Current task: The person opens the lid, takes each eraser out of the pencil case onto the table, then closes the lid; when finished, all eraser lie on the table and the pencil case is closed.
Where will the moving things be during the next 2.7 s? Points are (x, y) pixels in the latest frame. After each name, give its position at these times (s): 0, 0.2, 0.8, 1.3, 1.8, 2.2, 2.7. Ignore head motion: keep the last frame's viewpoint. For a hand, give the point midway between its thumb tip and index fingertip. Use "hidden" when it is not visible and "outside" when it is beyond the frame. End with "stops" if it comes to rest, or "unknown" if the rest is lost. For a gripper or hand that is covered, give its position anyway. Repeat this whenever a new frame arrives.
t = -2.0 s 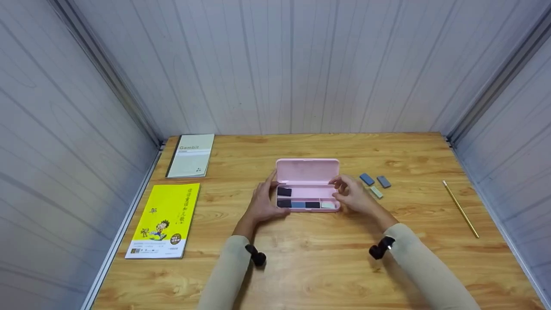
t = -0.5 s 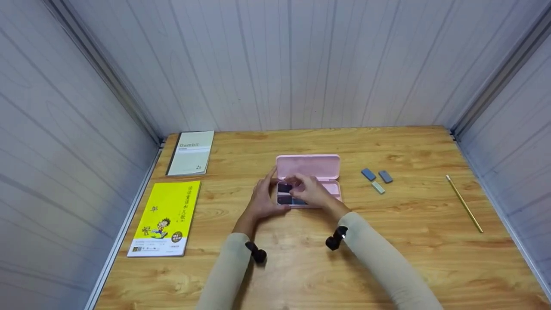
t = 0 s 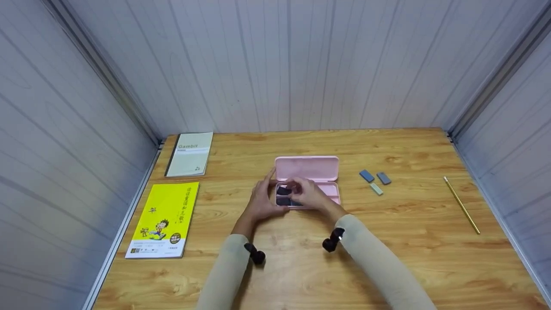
black eraser: (283, 190) (283, 190) (283, 190) (286, 190) (288, 185) (291, 182) (300, 183)
right hand: (284, 190) (281, 189) (277, 192) (283, 191) (286, 186) (288, 183) (298, 183)

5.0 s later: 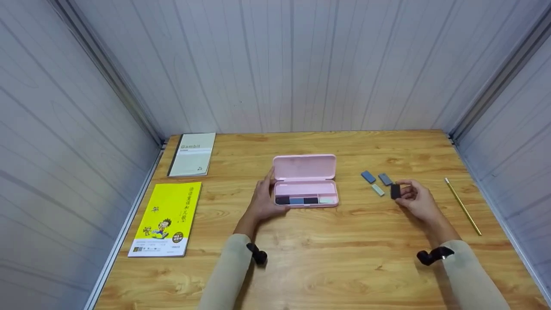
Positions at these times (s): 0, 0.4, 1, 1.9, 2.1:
right hand: (394, 190) (393, 189) (390, 186) (355, 188) (347, 188)

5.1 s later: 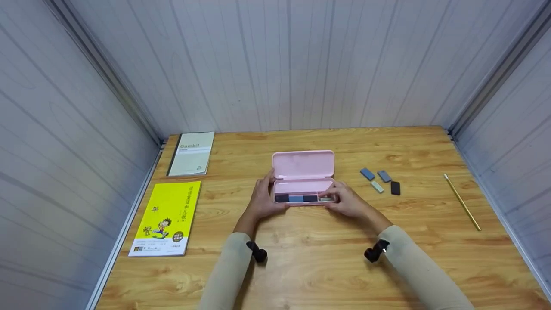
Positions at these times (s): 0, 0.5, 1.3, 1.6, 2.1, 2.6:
white eraser: (326, 198) (330, 198) (331, 193) (332, 189) (341, 182) (353, 184)
right hand: (319, 199) (323, 198) (328, 191) (331, 186) (339, 180) (352, 181)

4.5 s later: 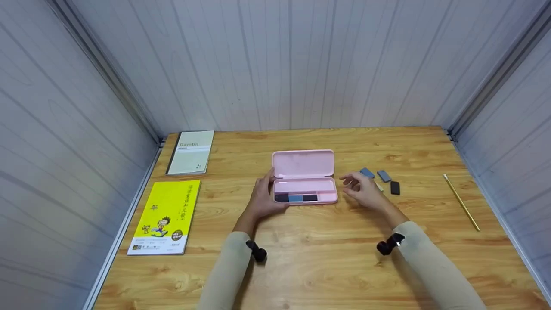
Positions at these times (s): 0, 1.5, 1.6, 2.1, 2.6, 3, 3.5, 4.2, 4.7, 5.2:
black eraser: (310, 197) (310, 197) (310, 197) (310, 197) (310, 197) (311, 197) (312, 192) (313, 189) (320, 182) (337, 169)
right hand: (339, 182) (308, 193) (308, 193) (305, 197) (301, 199) (303, 199) (308, 191) (311, 188) (319, 180) (335, 167)

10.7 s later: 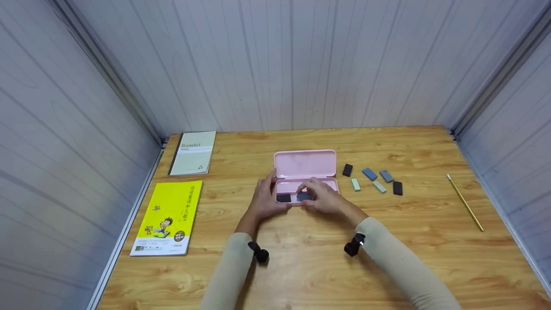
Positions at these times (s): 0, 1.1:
right hand: (298, 197) (305, 187)

